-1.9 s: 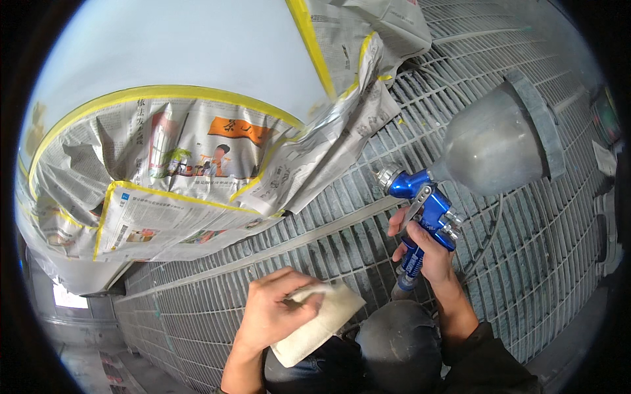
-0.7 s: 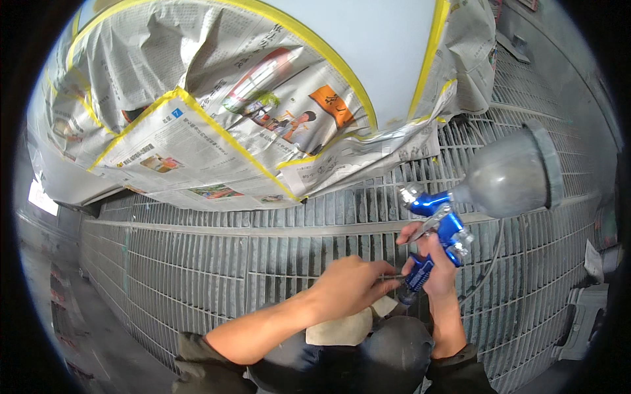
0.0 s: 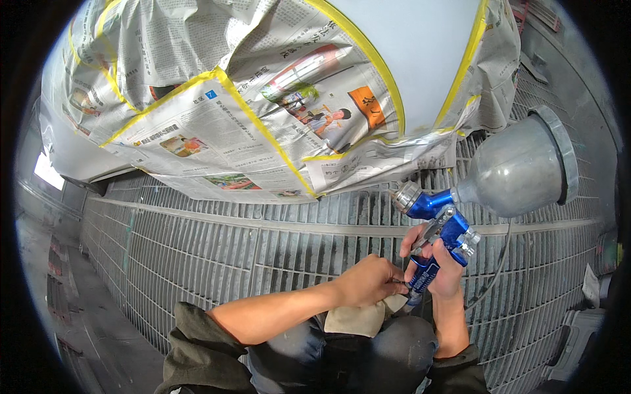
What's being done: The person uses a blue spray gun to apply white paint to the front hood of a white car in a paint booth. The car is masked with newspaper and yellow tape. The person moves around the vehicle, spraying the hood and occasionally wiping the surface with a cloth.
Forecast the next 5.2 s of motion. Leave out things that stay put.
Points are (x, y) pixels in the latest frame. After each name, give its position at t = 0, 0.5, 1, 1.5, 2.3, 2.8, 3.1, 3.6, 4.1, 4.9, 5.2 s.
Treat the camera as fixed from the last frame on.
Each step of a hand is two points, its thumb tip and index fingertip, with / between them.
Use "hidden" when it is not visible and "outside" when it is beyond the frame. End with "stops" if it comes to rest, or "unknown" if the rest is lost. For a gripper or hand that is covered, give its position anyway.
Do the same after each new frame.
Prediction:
blue spray gun with grey cup: (446, 209) (467, 212) (475, 204) (460, 213) (487, 227) (541, 219) (526, 177) hidden hidden hidden hidden
beige wiping cloth: (357, 319) (353, 318) (348, 322) (351, 322) (364, 313) (339, 342) (280, 316) (173, 268) (149, 252) stops
grey air hose: (498, 266) (498, 266) (498, 266) (498, 266) (498, 266) (415, 314) hidden hidden hidden hidden hidden
left hand: (403, 293)/(401, 288) (401, 286)/(403, 274) (397, 286)/(399, 273) (401, 287)/(403, 275) (396, 271)/(393, 264) (356, 288)/(359, 287) (289, 260)/(305, 264) (183, 209)/(202, 219) (160, 203)/(174, 213) stops
right hand: (441, 236)/(421, 246) (451, 237)/(438, 227) (458, 226)/(450, 218) (450, 235)/(433, 228) (477, 238)/(467, 229) (523, 245)/(512, 224) (515, 222)/(477, 212) unknown

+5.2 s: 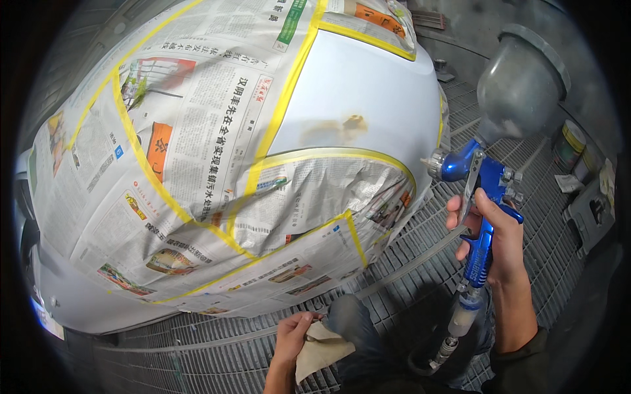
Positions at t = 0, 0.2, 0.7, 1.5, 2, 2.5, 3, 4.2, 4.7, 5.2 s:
blue spray gun with grey cup: (479, 164) (442, 149) (464, 133) (451, 97) (510, 165) (485, 229) (604, 219) (492, 257) (474, 262) (479, 246)
beige wiping cloth: (321, 352) (325, 352) (319, 349) (320, 351) (312, 347) (304, 367) (330, 357) (357, 387) (347, 389) (356, 387)
grey air hose: hidden hidden hidden hidden (435, 359) (403, 345) (377, 333) (374, 342) stops
left hand: (309, 315)/(319, 318) (311, 313)/(321, 316) (304, 313)/(316, 317) (303, 312)/(315, 314) (297, 308)/(309, 312) (340, 356)/(352, 340) (351, 339)/(347, 339) (369, 355)/(359, 345) (338, 362)/(332, 361) (350, 371)/(343, 370)
right hand: (477, 191)/(455, 189) (451, 182)/(421, 185) (476, 158)/(445, 167) (479, 113)/(447, 127) (514, 180)/(493, 189) (483, 258)/(456, 252) (591, 245)/(570, 216) (496, 280)/(461, 292) (476, 283)/(445, 296) (480, 266)/(452, 281)

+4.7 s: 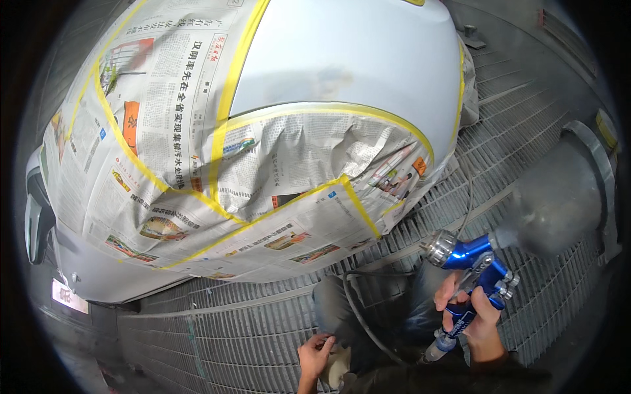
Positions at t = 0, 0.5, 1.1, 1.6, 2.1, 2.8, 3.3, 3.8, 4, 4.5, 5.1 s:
blue spray gun with grey cup: (485, 256) (494, 237) (512, 234) (504, 238) (506, 233) (504, 219) (518, 219) (514, 236) (521, 228) (513, 221) (521, 219)
beige wiping cloth: (337, 367) (348, 366) (353, 352) (345, 349) (343, 340) (356, 349) (300, 329) (222, 262) (256, 281) (322, 324) (328, 326)
left hand: (333, 338)/(328, 336) (344, 348)/(339, 346) (349, 333)/(345, 334) (333, 325)/(333, 331) (329, 319)/(334, 326) (358, 325)/(358, 321) (293, 293)/(270, 268) (206, 197)/(169, 177) (228, 231)/(219, 222) (293, 314)/(313, 317) (304, 310)/(327, 307)
right hand: (482, 285)/(445, 291) (490, 264)/(455, 274) (502, 266)/(468, 269) (497, 267)/(466, 270) (488, 271)/(465, 264) (495, 262)/(464, 243) (506, 259)/(479, 260) (502, 270)/(474, 271) (509, 260)/(482, 265) (503, 256)/(470, 260) (508, 256)/(480, 249)

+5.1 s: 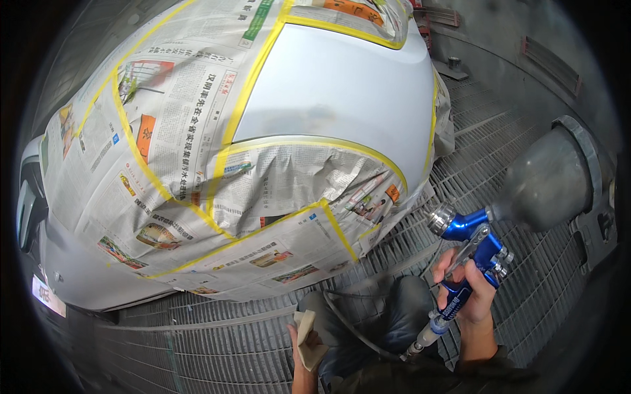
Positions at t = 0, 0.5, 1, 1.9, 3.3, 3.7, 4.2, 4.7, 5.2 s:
blue spray gun with grey cup: (481, 229) (477, 232) (466, 218) (488, 185) (436, 198) (464, 224) (485, 211) (471, 240) (465, 230)
beige wiping cloth: (309, 341) (313, 337) (314, 337) (309, 345) (284, 350) (288, 340) (314, 316) (365, 299) (354, 300)
grey air hose: (353, 329) (353, 329) (353, 329) (353, 329) (353, 329) (353, 329) (361, 309) (401, 297) (396, 286)
left hand: (285, 325)/(307, 322) (295, 330)/(311, 324) (300, 333)/(313, 329) (298, 333)/(304, 333) (274, 337)/(278, 334) (287, 321)/(294, 327) (307, 288)/(317, 295) (358, 274)/(363, 280) (341, 280)/(348, 288)
right hand: (471, 261)/(445, 258) (470, 258)/(445, 259) (460, 251)/(434, 247) (483, 215)/(456, 209) (424, 234)/(397, 229) (448, 255)/(429, 245) (471, 231)/(453, 225) (462, 252)/(451, 250) (459, 243)/(450, 242)

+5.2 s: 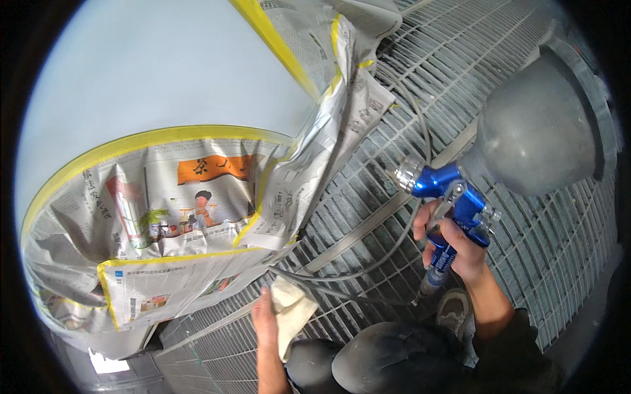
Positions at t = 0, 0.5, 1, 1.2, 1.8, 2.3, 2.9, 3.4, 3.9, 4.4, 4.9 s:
blue spray gun with grey cup: (457, 185) (458, 182) (460, 182) (462, 171) (428, 190) (445, 144) (442, 152) (428, 172) (308, 284) (288, 316) (298, 307)
beige wiping cloth: (291, 311) (309, 306) (318, 302) (323, 301) (321, 304) (319, 307) (320, 305) (344, 315) (370, 325) stops
grey air hose: (340, 294) (353, 304) (361, 308) (278, 280) (287, 272) (334, 280) (337, 279) (310, 274) (393, 255) stops
left hand: (263, 289)/(280, 295) (283, 284)/(299, 288) (295, 280)/(310, 283) (298, 278)/(313, 282) (294, 280)/(310, 284) (292, 282)/(308, 286) (293, 280)/(309, 288) (331, 287)/(335, 282) (371, 306)/(366, 293) (362, 323)/(353, 315) (365, 321)/(357, 312)
right hand: (443, 224)/(423, 217) (451, 217)/(436, 205) (456, 212)/(434, 211) (455, 207)/(435, 201) (420, 223)/(406, 215) (435, 176)/(415, 176) (431, 187)/(419, 182) (417, 208)/(405, 199) (355, 285)/(332, 240) (325, 96)/(331, 91) (324, 96)/(329, 93)

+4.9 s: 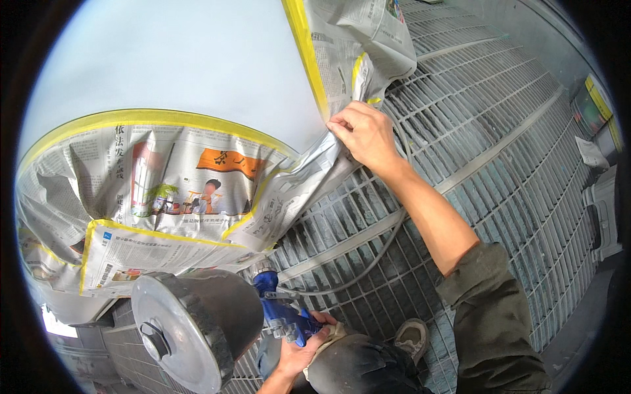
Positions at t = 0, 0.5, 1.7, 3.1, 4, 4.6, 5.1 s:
blue spray gun with grey cup: (268, 307) (269, 306) (451, 225) (397, 233) (418, 203) (429, 195) (402, 225)
beige wiping cloth: (334, 335) (334, 336) (288, 314) stops
grey air hose: (363, 273) (363, 273) (315, 314) (328, 314) (310, 294) (314, 285) (321, 306)
left hand: (329, 330)/(322, 321) (329, 331)/(323, 323) (281, 292)/(273, 289) (252, 292)/(259, 294) (252, 296)/(259, 299) (256, 293)/(263, 296) (257, 292)/(263, 296)
right hand: (333, 124)/(338, 122) (342, 131)/(346, 129) (440, 249)/(421, 243) (389, 260)/(380, 252) (408, 226)/(392, 222) (411, 225)/(402, 217) (402, 254)/(378, 249)

